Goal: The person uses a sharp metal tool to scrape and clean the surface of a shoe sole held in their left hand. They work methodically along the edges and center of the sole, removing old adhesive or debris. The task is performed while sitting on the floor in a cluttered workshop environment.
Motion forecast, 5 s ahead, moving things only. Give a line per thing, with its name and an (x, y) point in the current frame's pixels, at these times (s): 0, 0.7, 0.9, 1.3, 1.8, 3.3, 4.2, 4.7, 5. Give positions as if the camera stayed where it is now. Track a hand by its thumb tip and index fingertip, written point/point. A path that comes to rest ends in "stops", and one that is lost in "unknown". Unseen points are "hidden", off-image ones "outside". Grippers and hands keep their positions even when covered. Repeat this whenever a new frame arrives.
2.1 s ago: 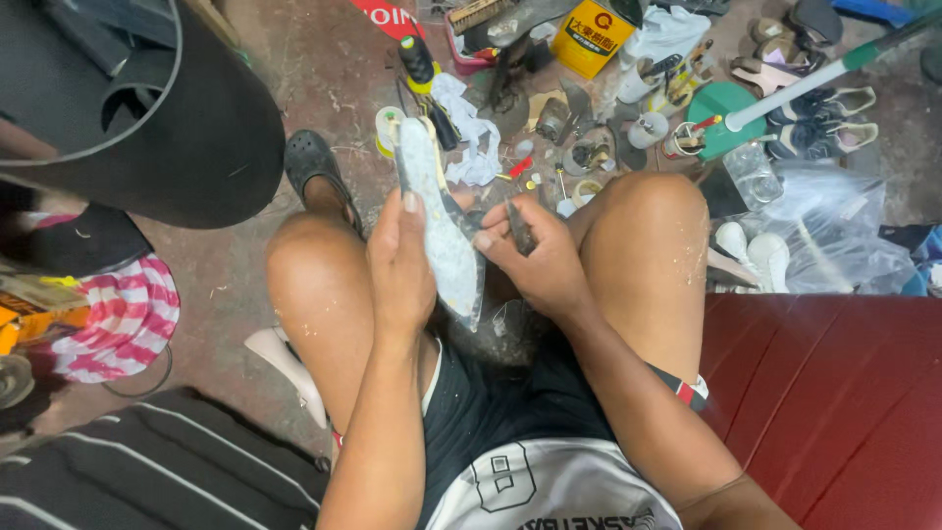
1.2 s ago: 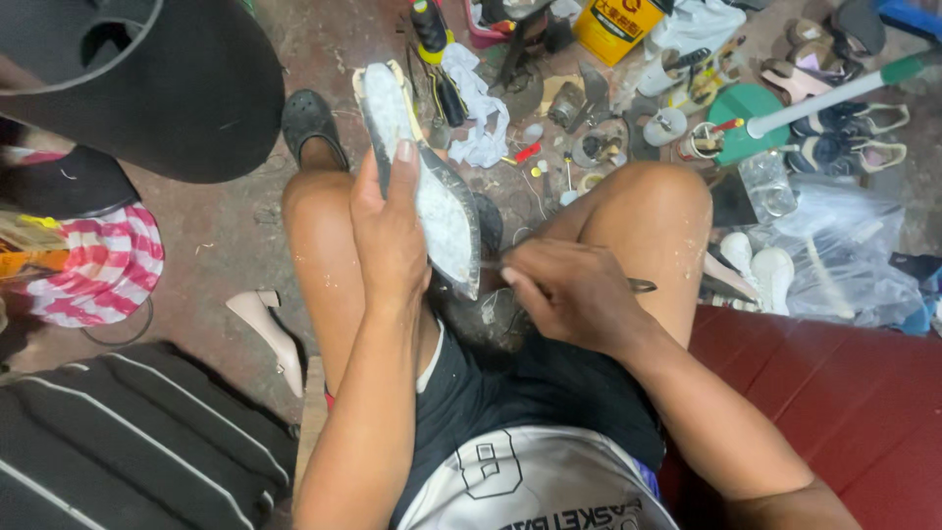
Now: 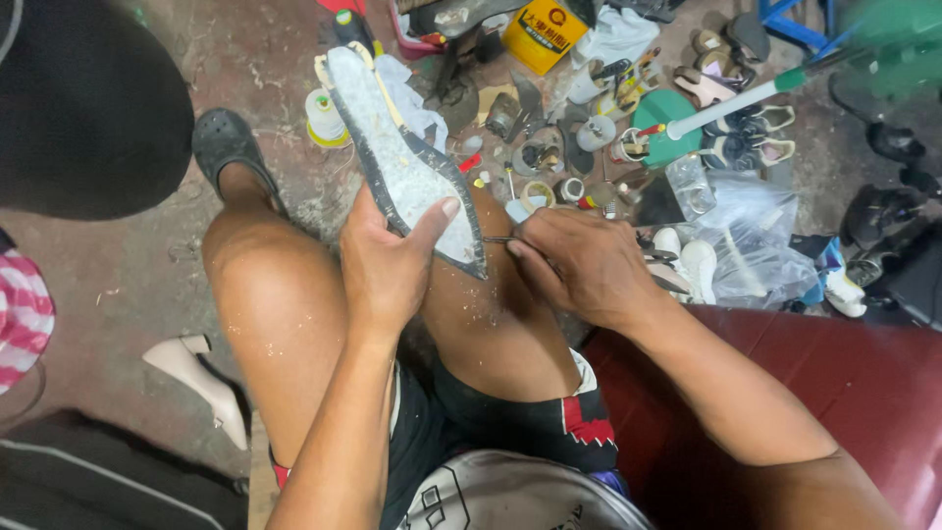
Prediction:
white shoe sole with dark edging: (400, 165) (378, 164) (434, 271) (473, 298) (463, 299) (463, 296) (467, 297) (464, 292) (461, 289)
metal scraping knife: (500, 238) (489, 277) (541, 212) (504, 256) (481, 233) (485, 232) (484, 243) (483, 257) (483, 257)
left hand: (449, 202)/(423, 175) (431, 217)/(407, 193) (473, 311)/(457, 271) (460, 281)/(444, 260) (437, 234)/(423, 236) (449, 223)/(434, 222) (446, 221)/(432, 218) stops
right hand: (514, 248)/(537, 248) (516, 283)/(522, 269) (527, 237)/(529, 227) (479, 275)/(486, 266) (497, 246)/(514, 237) (501, 254)/(517, 243) (502, 262)/(518, 252) (500, 272)/(516, 260) (499, 274)/(515, 262)

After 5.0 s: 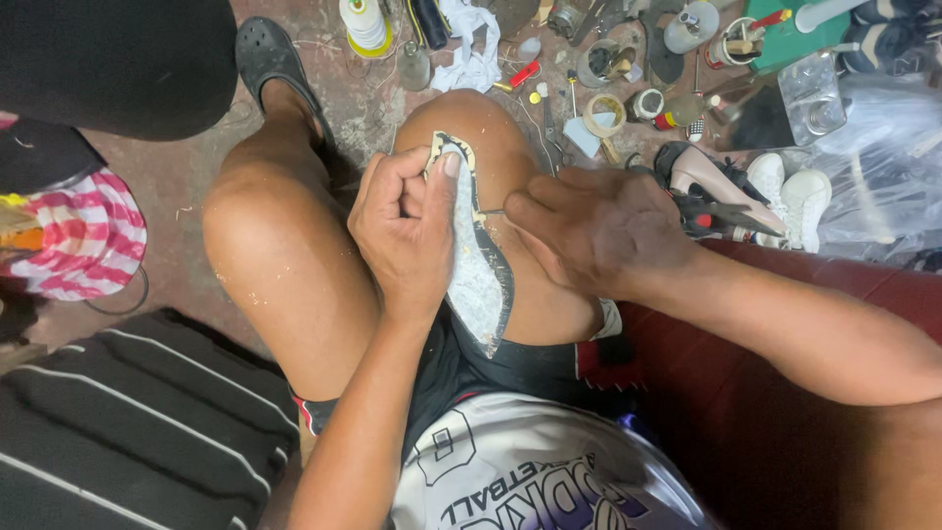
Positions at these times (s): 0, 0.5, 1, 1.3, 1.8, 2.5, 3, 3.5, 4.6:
metal scraping knife: (496, 212) (492, 224) (495, 207) (495, 209) (500, 166) (497, 183) (496, 198) (504, 185) (495, 193)
left hand: (449, 162)/(435, 162) (449, 158)/(437, 157) (449, 154)/(438, 153) (449, 149)/(436, 150) (454, 171)/(441, 165) (452, 185)/(436, 190) stops
right hand: (516, 232)/(532, 221) (516, 235)/(526, 224) (523, 229)/(537, 219) (519, 232)/(536, 221) (515, 185)/(543, 180) (518, 205)/(538, 196) (515, 212)/(533, 202) (520, 201)/(545, 194) (516, 211)/(539, 205)

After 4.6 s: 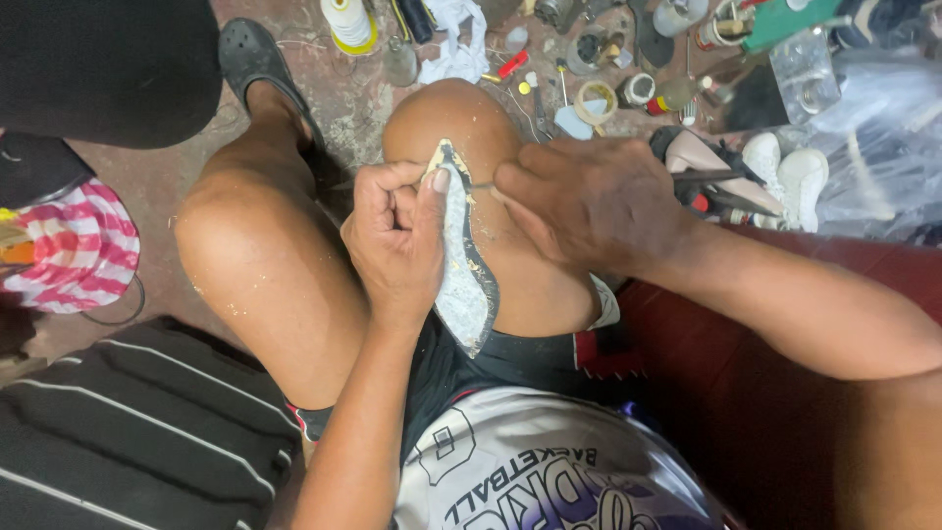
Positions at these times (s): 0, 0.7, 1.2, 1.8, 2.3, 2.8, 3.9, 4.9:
white shoe sole with dark edging: (458, 250) (457, 247) (449, 249) (425, 258) (421, 260) (418, 260) (389, 259) (392, 253)
metal scraping knife: (486, 185) (491, 185) (497, 203) (495, 171) (488, 168) (495, 188) (494, 189) (500, 212)
left hand: (441, 174)/(425, 179) (444, 173)/(426, 175) (449, 177)/(435, 179) (453, 179)/(428, 170) (449, 179)/(428, 174) (454, 182)/(432, 175) (451, 185)/(430, 173) (450, 176)/(431, 151)

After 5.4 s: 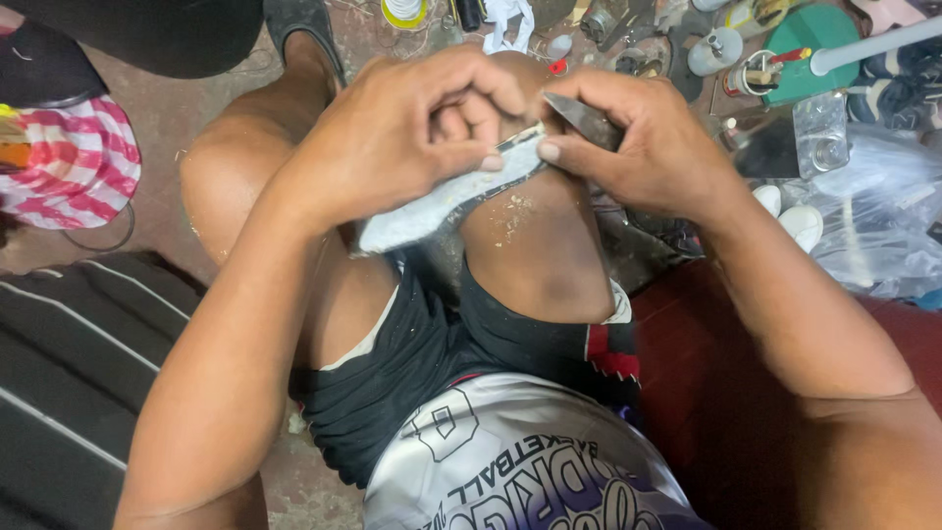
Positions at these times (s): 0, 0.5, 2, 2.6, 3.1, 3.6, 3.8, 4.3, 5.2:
white shoe sole with dark edging: (449, 196) (448, 143) (485, 48) (465, 43) (459, 55) (457, 40) (462, 43) (462, 54) (462, 45)
metal scraping knife: (583, 121) (582, 153) (531, 132) (531, 135) (550, 162) (538, 134) (537, 160) stops
left hand: (491, 151)/(507, 103) (418, 163)/(423, 186) (486, 77)/(443, 9) (480, 55)/(453, 55) (479, 84)/(485, 92) (486, 72)/(469, 59) (487, 73)/(472, 59) (520, 120)/(490, 76) (518, 113)/(491, 70)
right hand: (544, 155)/(550, 122) (552, 183)/(558, 187) (545, 144)/(566, 138) (552, 145)/(571, 139) (568, 163)/(595, 164) (559, 149)/(576, 142) (556, 168)/(575, 161) stops

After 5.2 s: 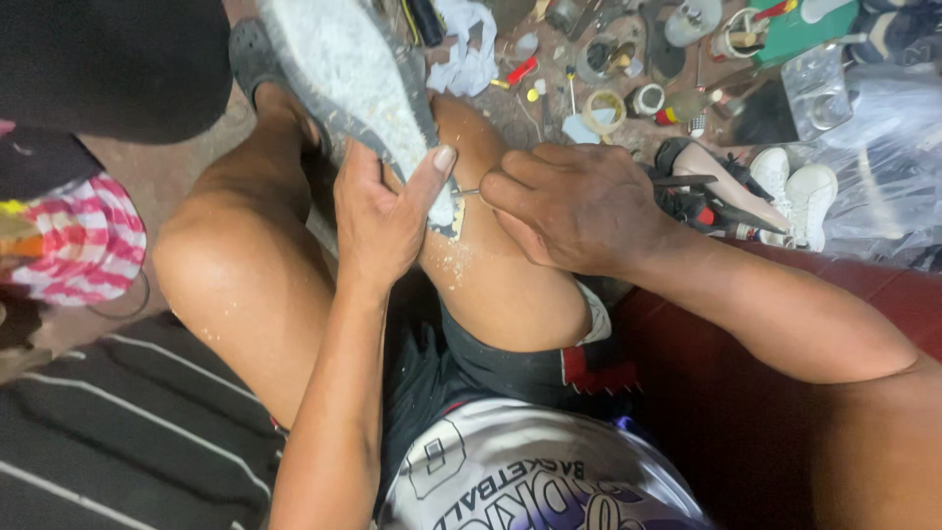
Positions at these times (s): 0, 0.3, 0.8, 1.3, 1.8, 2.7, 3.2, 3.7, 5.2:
white shoe sole with dark edging: (374, 97) (367, 91) (372, 92) (367, 94) (347, 83) stops
left hand: (444, 152)/(412, 113) (441, 150)/(410, 108) (437, 138)/(406, 103) (435, 134)/(405, 101) (423, 119)/(404, 91) stops

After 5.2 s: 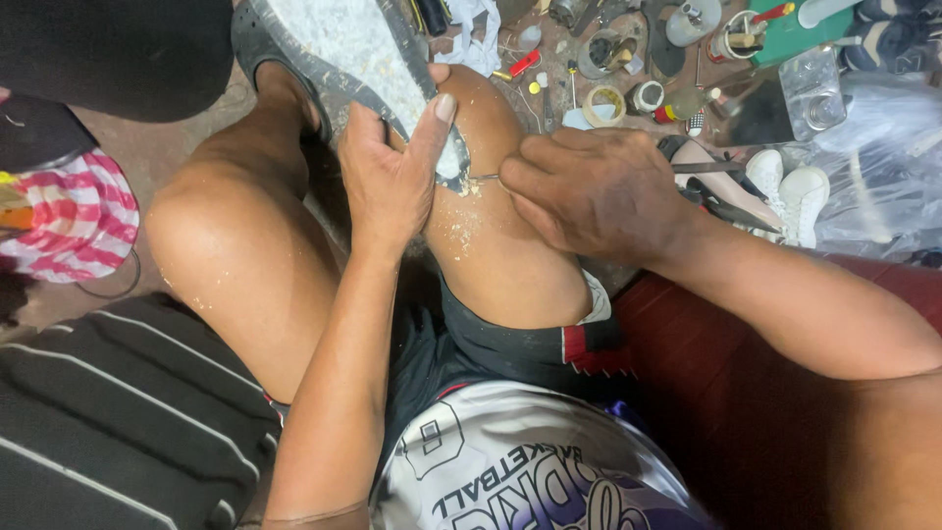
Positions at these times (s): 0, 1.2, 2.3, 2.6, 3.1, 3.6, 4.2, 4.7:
white shoe sole with dark edging: (374, 62) (382, 63) (379, 58) (386, 64) (393, 60) (395, 74) (378, 53) (372, 50)
metal scraping knife: (489, 177) (478, 188) (478, 190) (471, 183) (475, 183) (469, 187) (482, 174) (474, 133)
right hand: (511, 186)/(530, 180) (506, 196)/(517, 188) (505, 197)/(519, 189) (492, 198)/(508, 188) (512, 201)/(503, 185) (508, 203)/(499, 191) (508, 190)/(524, 178) (504, 161)/(520, 151)

